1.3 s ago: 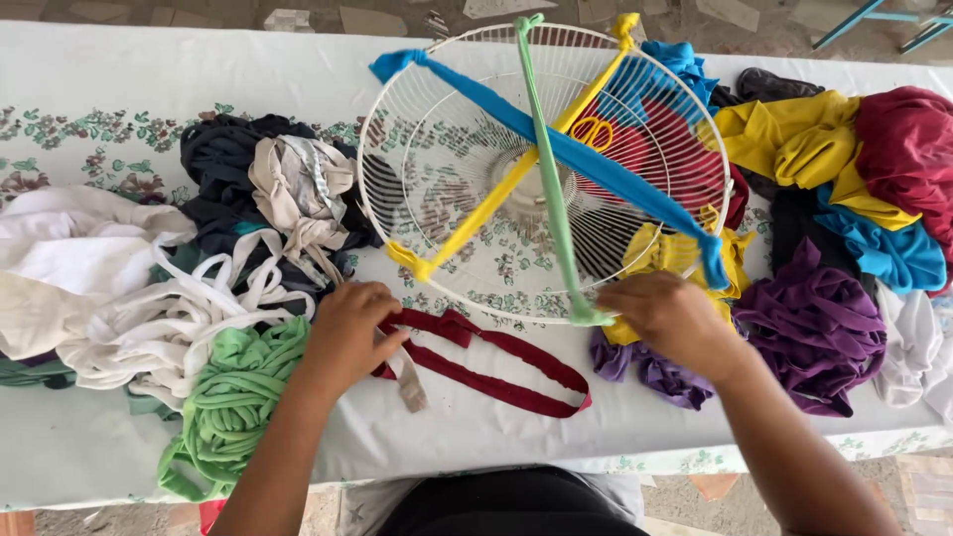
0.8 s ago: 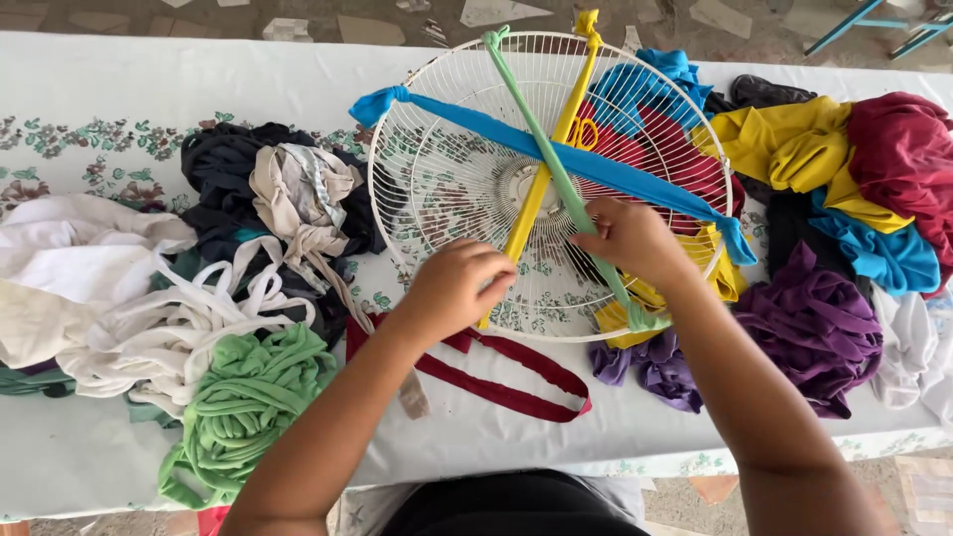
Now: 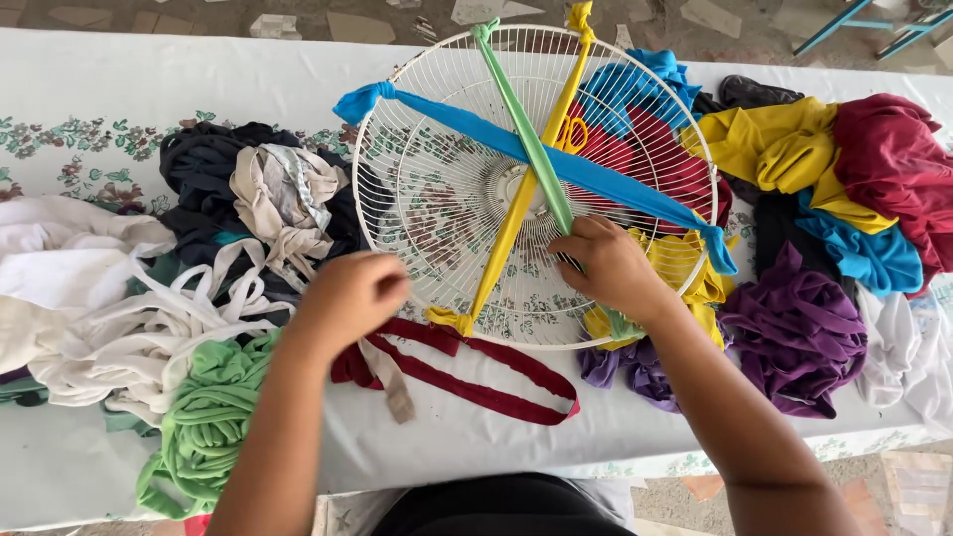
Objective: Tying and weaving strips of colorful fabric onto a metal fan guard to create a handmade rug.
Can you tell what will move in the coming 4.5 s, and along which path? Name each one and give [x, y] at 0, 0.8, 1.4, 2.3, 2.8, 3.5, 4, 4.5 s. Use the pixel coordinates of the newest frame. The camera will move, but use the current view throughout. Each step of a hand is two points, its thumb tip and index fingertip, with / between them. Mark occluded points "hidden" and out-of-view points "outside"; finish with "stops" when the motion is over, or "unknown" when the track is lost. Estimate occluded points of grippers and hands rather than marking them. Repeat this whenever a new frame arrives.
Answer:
long dark red fabric strip: [462, 366] [459, 349] [445, 255] [465, 223] [501, 303] [480, 299] [401, 150] [528, 152]
left hand: [407, 287]/[401, 285] [438, 264]/[452, 251] [278, 143]/[291, 118] [263, 184]/[271, 199] [512, 243]/[503, 238] [476, 208]/[502, 192] [135, 67]/[171, 135] [306, 166]/[317, 173]
right hand: [564, 268]/[552, 252] [456, 305]/[445, 280] [591, 206]/[586, 172] [694, 112]/[685, 115] [574, 185]/[566, 156] [464, 301]/[447, 242] [549, 156]/[544, 151] [713, 110]/[702, 93]

